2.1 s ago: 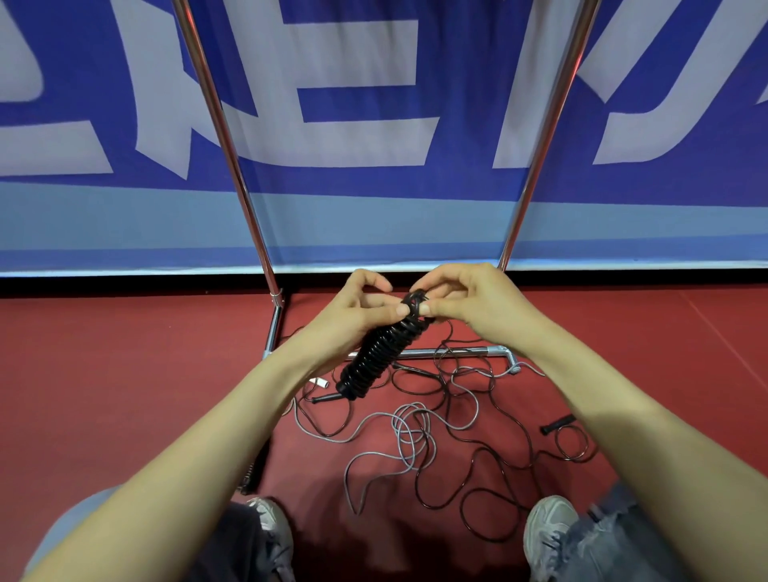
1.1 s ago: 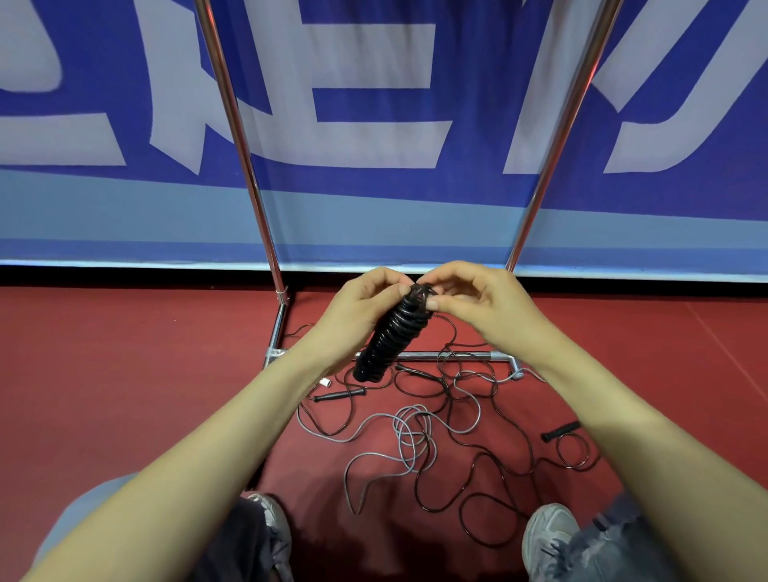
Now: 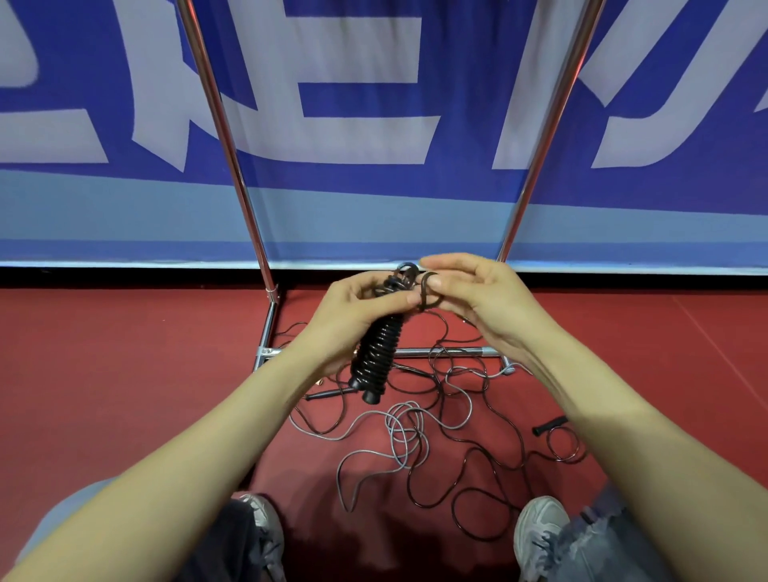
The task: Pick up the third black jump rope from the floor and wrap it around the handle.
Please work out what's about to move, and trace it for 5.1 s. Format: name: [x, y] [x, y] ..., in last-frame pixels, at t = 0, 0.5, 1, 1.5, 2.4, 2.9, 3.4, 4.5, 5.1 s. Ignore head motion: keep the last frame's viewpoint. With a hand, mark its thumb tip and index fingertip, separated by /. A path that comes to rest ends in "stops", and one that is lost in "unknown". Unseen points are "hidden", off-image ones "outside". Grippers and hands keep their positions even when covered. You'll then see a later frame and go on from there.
coiled black jump rope: [380, 338] [388, 336] [387, 322] [394, 334] [390, 342] [394, 329] [387, 343] [410, 340] [403, 289]
left hand: [419, 303]/[418, 289] [419, 294]/[417, 276] [407, 279]/[398, 264] [433, 308]/[421, 271] [435, 313]/[433, 273] [403, 275]/[407, 274] [408, 294]/[404, 295] [443, 301]/[441, 286] [420, 298]/[417, 266]
right hand: [425, 282]/[422, 266] [442, 265]/[442, 256] [423, 266]/[427, 254] [428, 290]/[435, 289] [423, 293]/[424, 293] [416, 277]/[418, 268] [399, 304]/[404, 306] [432, 253]/[434, 255] [445, 240]/[445, 249]

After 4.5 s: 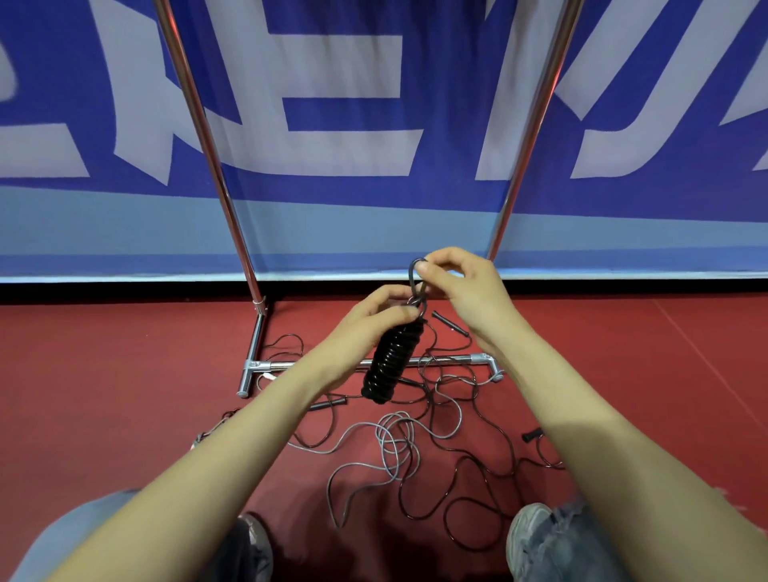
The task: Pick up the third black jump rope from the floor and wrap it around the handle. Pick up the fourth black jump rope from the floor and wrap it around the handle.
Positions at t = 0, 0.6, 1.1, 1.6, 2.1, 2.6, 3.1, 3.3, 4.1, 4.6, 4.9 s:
coiled black jump rope: [395, 353] [387, 302] [376, 366] [397, 391] [360, 364] [293, 408] [256, 471] [258, 471] [250, 472] stops
black jump rope with long cord: [468, 450] [468, 450] [468, 450] [468, 450] [468, 450] [468, 450] [468, 450] [468, 450] [468, 450] [392, 355] [392, 354]
left hand: [427, 313]/[426, 298] [405, 309]/[402, 278] [420, 323]/[422, 321] [425, 336]/[433, 332] [370, 349]/[363, 334] [292, 390]/[287, 381] [249, 456]/[245, 444] [251, 455]/[241, 441] [375, 439]/[370, 423] [391, 399]/[380, 392] [380, 393]/[379, 391]
right hand: [416, 265]/[418, 268] [428, 253]/[428, 262] [426, 271]/[427, 274] [444, 266]/[447, 271] [389, 327]/[402, 299] [300, 396]/[302, 374] [270, 462]/[269, 443] [277, 461]/[268, 435] [427, 433]/[419, 410] [413, 388]/[412, 378] [410, 395]/[409, 387]

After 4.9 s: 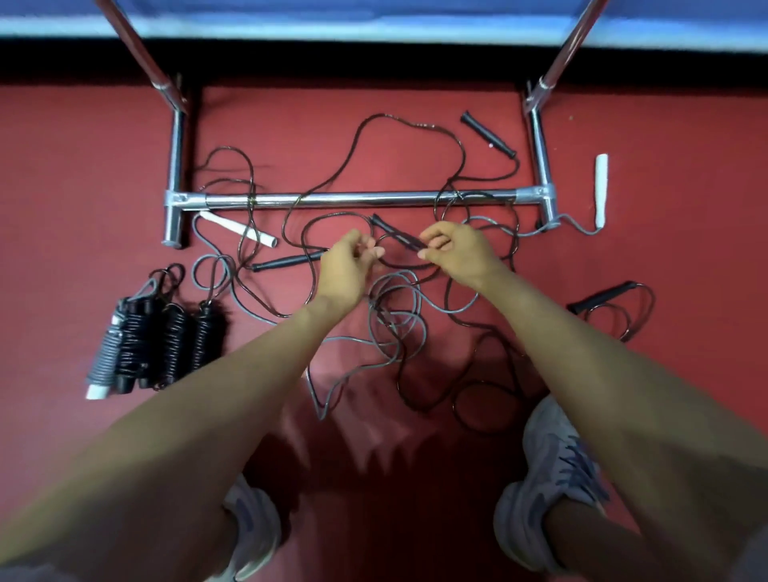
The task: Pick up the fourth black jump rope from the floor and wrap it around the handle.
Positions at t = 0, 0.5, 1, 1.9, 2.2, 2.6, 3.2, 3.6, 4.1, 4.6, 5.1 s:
black jump rope with long cord: [414, 244] [450, 278] [471, 227] [472, 194] [523, 27] [543, 97] outside [553, 55] [471, 100] [592, 33] outside
left hand: [376, 254]/[373, 252] [315, 63]/[352, 88] [472, 215]/[478, 213] [304, 10]/[322, 27] [373, 231]/[405, 178] [406, 117]/[417, 121] [466, 278]/[452, 182] [392, 4]/[400, 20] [317, 171]/[335, 144] [391, 28]/[400, 13] [379, 228]/[414, 201]
right hand: [421, 255]/[420, 242] [416, 200]/[465, 222] unknown

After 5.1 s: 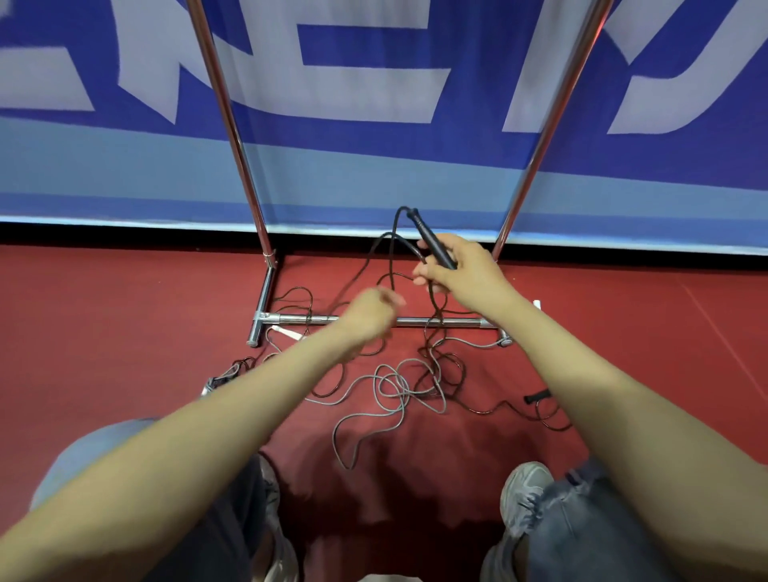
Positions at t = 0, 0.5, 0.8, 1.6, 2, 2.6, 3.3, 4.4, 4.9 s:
black jump rope with long cord: [433, 242] [433, 274] [436, 263] [436, 260] [453, 218] [442, 299] [438, 277] [435, 265] [440, 230]
left hand: [393, 310]/[407, 301] [395, 232]/[395, 237] [349, 208]/[364, 212] [361, 211]/[370, 212] [434, 317]/[436, 316] [370, 203]/[378, 205] [364, 217]/[377, 218] [406, 224]/[407, 229] [423, 328]/[432, 298]
right hand: [417, 271]/[418, 252] [418, 291]/[411, 269] [420, 293]/[422, 270] [426, 285]/[421, 267] [433, 241]/[438, 213] [447, 318]/[442, 311] [424, 304]/[424, 289] [426, 292]/[417, 271] [424, 252]/[424, 233]

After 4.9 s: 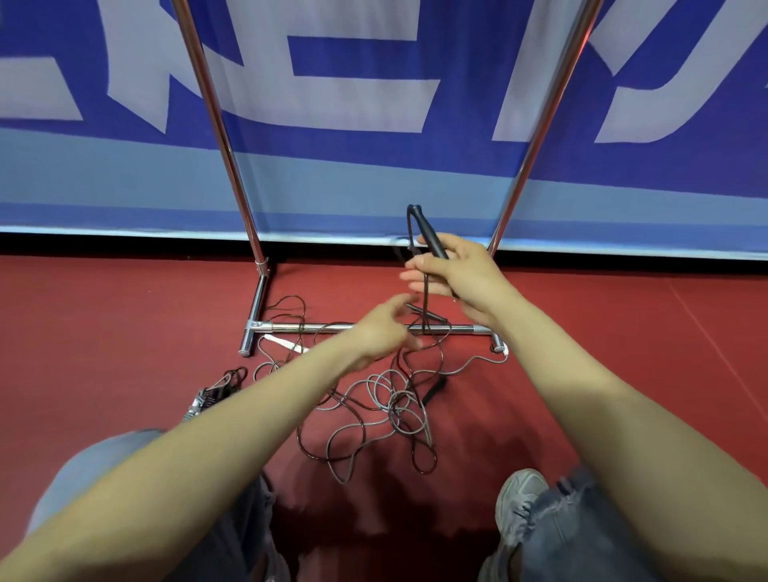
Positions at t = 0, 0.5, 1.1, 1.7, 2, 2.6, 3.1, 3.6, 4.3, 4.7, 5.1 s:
black jump rope with long cord: [431, 240] [417, 298] [442, 224] [400, 280] [411, 278] [418, 277] [421, 297] [442, 238] [430, 225] [424, 226] [415, 245]
left hand: [415, 337]/[423, 307] [385, 231]/[389, 233] [404, 315]/[408, 313] [344, 237]/[361, 244] [401, 258]/[405, 264] [375, 232]/[374, 261] [378, 248]/[388, 257] [384, 258]/[388, 276] [430, 267]/[424, 276] [415, 238]/[383, 215] [375, 226]/[343, 198]
right hand: [415, 262]/[415, 243] [407, 319]/[398, 294] [427, 245]/[428, 220] [395, 285]/[388, 269] [400, 280]/[395, 254] [424, 286]/[404, 256] [424, 305]/[410, 306] [476, 254]/[457, 219] [425, 228]/[416, 226] [412, 250]/[416, 209] [407, 279]/[420, 206]

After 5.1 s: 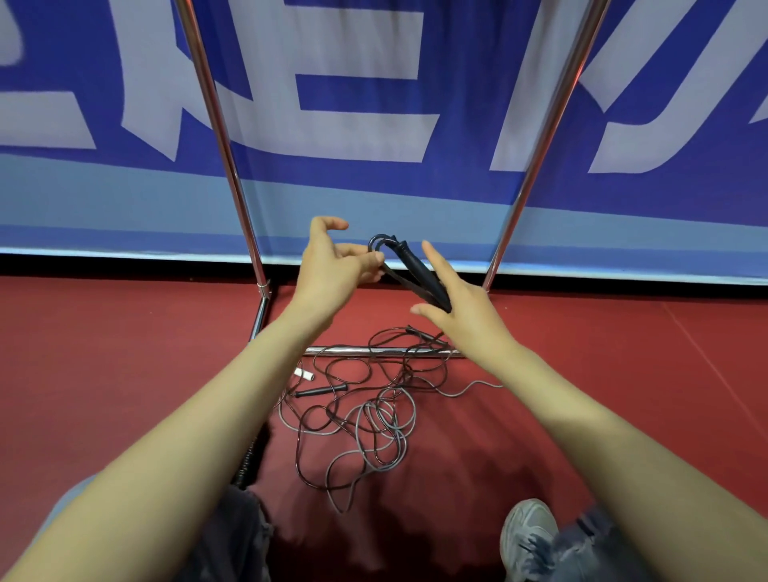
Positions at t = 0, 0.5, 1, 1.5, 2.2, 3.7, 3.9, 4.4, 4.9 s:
black jump rope with long cord: [418, 274] [430, 265] [417, 270] [397, 254] [399, 262] [405, 272] [387, 352] [434, 291] [434, 235]
left hand: [378, 255]/[348, 229] [385, 247]/[369, 230] [425, 282]/[415, 255] [400, 255]/[379, 238] [405, 265]/[391, 243] [363, 279]/[363, 266] [376, 305]/[380, 280] [427, 304]/[412, 283] [421, 298]/[422, 304]
right hand: [409, 307]/[422, 236] [415, 302]/[446, 230] [394, 321]/[440, 242] [405, 301]/[408, 264] [402, 315]/[388, 278] [427, 304]/[402, 273] [413, 366]/[390, 314] [435, 306]/[442, 277] [457, 251]/[465, 241]

